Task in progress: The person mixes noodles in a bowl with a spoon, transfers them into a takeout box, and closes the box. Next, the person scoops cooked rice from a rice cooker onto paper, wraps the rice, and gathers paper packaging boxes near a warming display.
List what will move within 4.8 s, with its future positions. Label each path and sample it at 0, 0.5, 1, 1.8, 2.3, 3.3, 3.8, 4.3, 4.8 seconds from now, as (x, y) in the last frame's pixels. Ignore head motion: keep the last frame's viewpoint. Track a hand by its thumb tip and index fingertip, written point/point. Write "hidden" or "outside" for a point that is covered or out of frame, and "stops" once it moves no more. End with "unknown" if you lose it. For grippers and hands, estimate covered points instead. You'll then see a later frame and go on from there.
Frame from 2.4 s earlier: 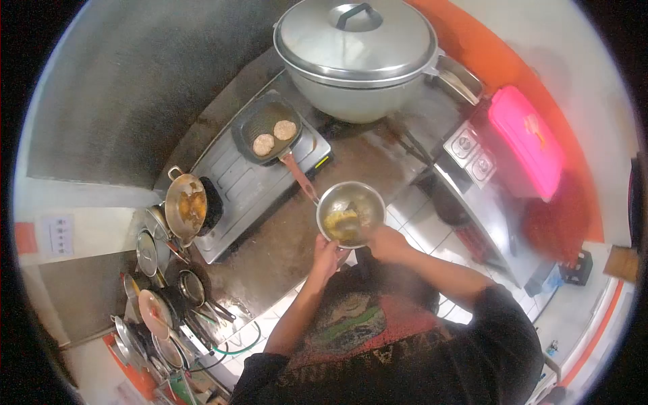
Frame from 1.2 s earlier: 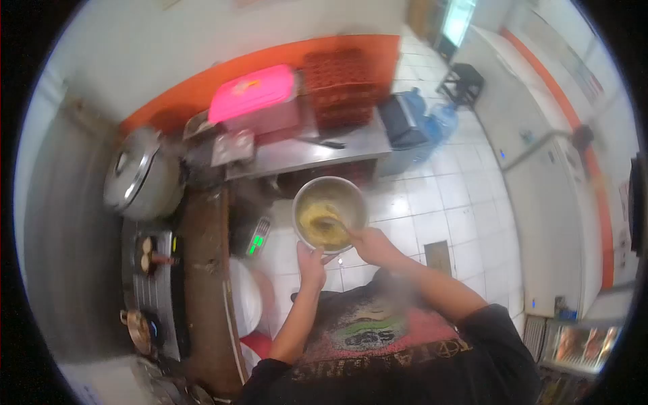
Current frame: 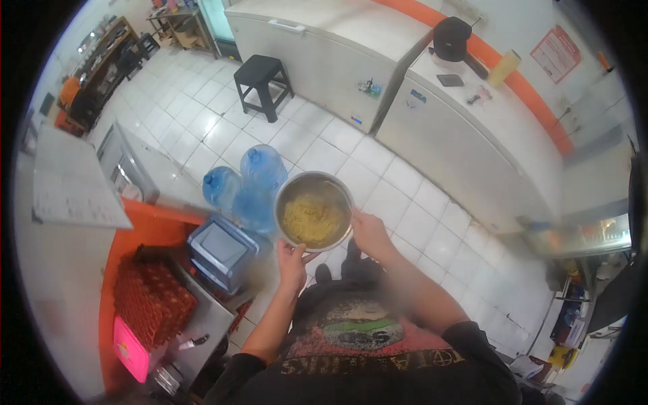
steel mixing bowl: (314, 211) (309, 102) (254, 56) (199, 35) (142, 65) (106, 77) (91, 93) (82, 99) (74, 108)
metal serving spoon: (340, 204) (318, 101) (264, 40) (204, 28) (145, 59) (110, 68) (91, 87) (83, 95) (76, 102)
portion of yellow noodles: (312, 219) (309, 100) (256, 55) (200, 34) (138, 68) (106, 75) (91, 92) (81, 101) (75, 106)
left hand: (304, 246)/(296, 235) (305, 126)/(296, 122) (252, 70)/(246, 71) (199, 42)/(195, 44) (140, 71)/(139, 74) (105, 81)/(104, 83) (91, 96)/(90, 98) (82, 101)/(81, 104) (75, 109)/(75, 111)
right hand: (354, 221)/(348, 212) (338, 105)/(329, 101) (277, 39)/(272, 40) (212, 23)/(208, 28) (148, 54)/(147, 58) (114, 61)/(112, 66) (92, 85)/(91, 88) (84, 92)/(84, 94) (77, 98)/(77, 101)

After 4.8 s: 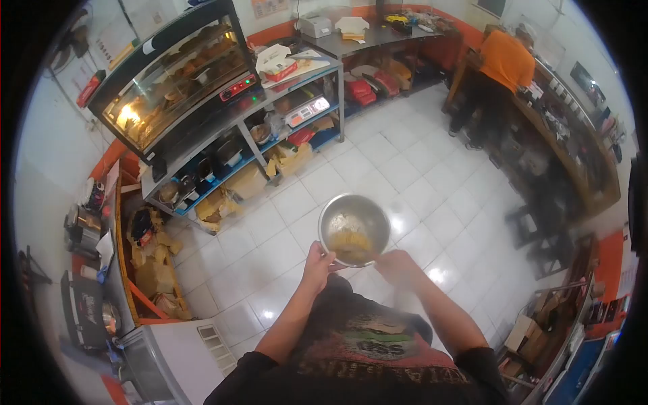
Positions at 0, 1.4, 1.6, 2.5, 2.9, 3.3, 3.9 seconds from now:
steel mixing bowl: (354, 230) (383, 56) (378, 47) (349, 24) (346, 16) stops
metal serving spoon: (367, 255) (394, 54) (385, 45) (359, 21) (355, 18) stops
portion of yellow noodles: (350, 243) (386, 53) (378, 43) (351, 18) stops
left hand: (334, 253)/(329, 248) (376, 61)/(373, 60) (371, 52)/(368, 51) (345, 27)/(343, 27) (346, 19)/(343, 19) stops
right hand: (378, 263)/(372, 254) (403, 55)/(398, 56) (392, 47)/(388, 46) (368, 21)/(363, 21) (365, 19)/(358, 17) stops

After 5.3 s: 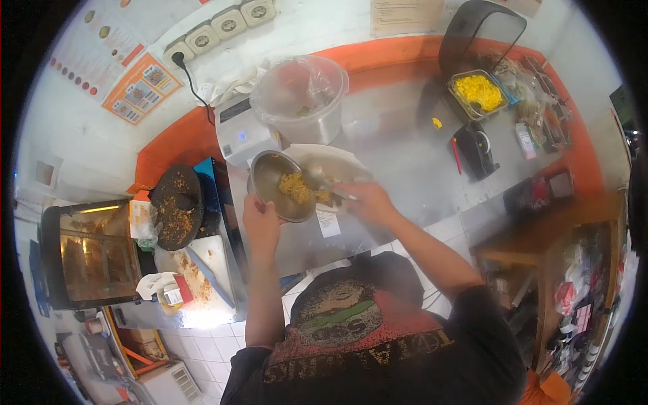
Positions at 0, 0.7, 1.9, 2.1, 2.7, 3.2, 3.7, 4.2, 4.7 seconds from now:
steel mixing bowl: (281, 186) (276, 189) (283, 182) (276, 181) (256, 197) (254, 207) (251, 214) (269, 217) (266, 243)
metal serving spoon: (327, 183) (334, 183) (322, 197) (335, 194) (332, 192) (348, 204) (332, 189) (321, 183) (284, 244)
portion of yellow noodles: (295, 187) (304, 188) (324, 184) (324, 184) (312, 190) (311, 190) (303, 184) (298, 179) (298, 179)
left hand: (271, 203)/(266, 203) (265, 207)/(259, 206) (271, 202)/(264, 201) (262, 204)/(256, 203) (243, 224)/(238, 225) (244, 235)/(238, 235) (241, 239)/(236, 239) (255, 246)/(249, 243) (263, 272)/(257, 269)
right hand: (349, 203)/(335, 185) (353, 206)/(342, 186) (337, 209)/(327, 194) (354, 212)/(347, 194) (339, 205)/(335, 192) (365, 218)/(359, 208) (346, 201)/(340, 189) (349, 198)/(342, 191) (295, 265)/(297, 241)

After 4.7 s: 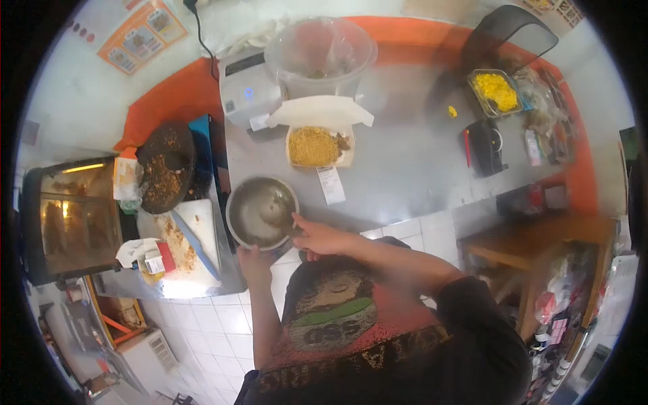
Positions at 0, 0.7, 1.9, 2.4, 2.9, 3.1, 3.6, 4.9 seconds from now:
metal serving spoon: (283, 216) (265, 207) stops
portion of yellow noodles: (313, 146) (313, 146) (348, 143) (365, 166) (355, 157) (358, 163) hidden hidden
white and yellow takeout box: (320, 137) (318, 137) (352, 139) (363, 154) (362, 155) (362, 152) (361, 156) (372, 154)
left hand: (257, 245)/(250, 241) (244, 171)/(232, 161) (319, 140)/(318, 135) (334, 166)/(329, 163) (333, 155)/(327, 153) (334, 154)/(330, 148) (338, 177)/(339, 145) (373, 171)/(378, 141)
right hand: (296, 240)/(298, 213) (363, 121)/(367, 105) (395, 127)/(396, 122) (395, 158)/(398, 153) (391, 153)/(399, 151) (388, 158)/(395, 153) (383, 177)/(390, 147) (505, 159)/(509, 154)

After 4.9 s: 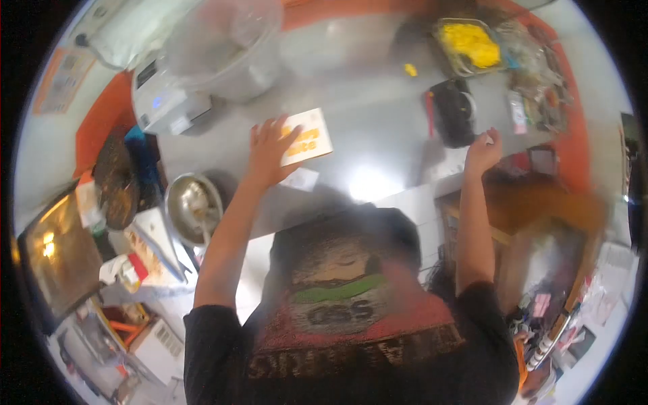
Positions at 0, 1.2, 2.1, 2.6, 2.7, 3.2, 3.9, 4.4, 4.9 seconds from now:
white and yellow takeout box: (302, 138) (323, 120) (306, 123) (306, 123) (306, 123) (305, 128) (313, 119) (496, 195) (525, 257)
white order receipt: (301, 179) (301, 179) (301, 179) (285, 176) (279, 173) (296, 117) (428, 158) (490, 188) hidden
piece of clear tape: hidden hidden hidden (475, 150) (459, 142) (314, 100) hidden hidden hidden
left hand: (298, 163)/(299, 127) (327, 147)/(315, 105) (314, 153)/(292, 135) (289, 172)/(288, 174) (288, 173)/(283, 170) (288, 145)/(298, 127) (326, 152)/(307, 127) (449, 196)/(474, 157) (348, 166)/(352, 135)
right hand: (478, 133)/(485, 127) (391, 142)/(392, 136) (477, 126)/(481, 122) (475, 149)/(477, 152) (465, 162)/(468, 164) (315, 115)/(315, 100) (343, 144)/(348, 143) (505, 214)/(504, 205) (537, 241)/(536, 241)

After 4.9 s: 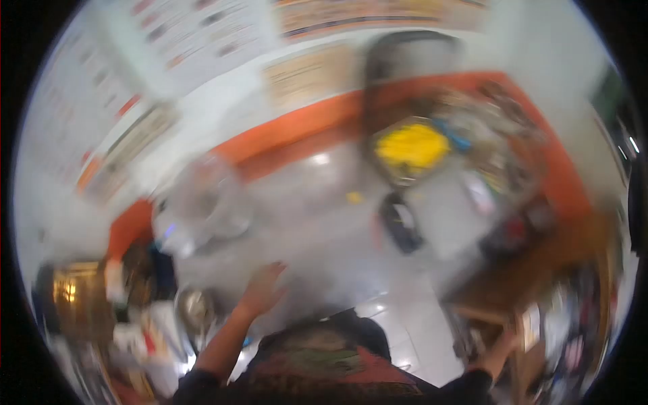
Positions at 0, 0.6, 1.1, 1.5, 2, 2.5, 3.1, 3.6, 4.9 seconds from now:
steel mixing bowl: (196, 311) (196, 311) (195, 310) (202, 298) (180, 360) outside outside outside (103, 396)
metal serving spoon: (200, 317) (200, 317) (199, 315) (206, 302) (180, 362) outside outside outside (104, 396)
left hand: (284, 288)/(284, 266) (263, 361)/(262, 357) outside outside outside outside outside outside (108, 404)/(107, 402)
right hand: (535, 305)/(535, 305) (359, 298)/(358, 302) (202, 329)/(213, 328) (212, 309)/(213, 307) (188, 373)/(185, 361) outside outside outside (114, 393)/(116, 392)

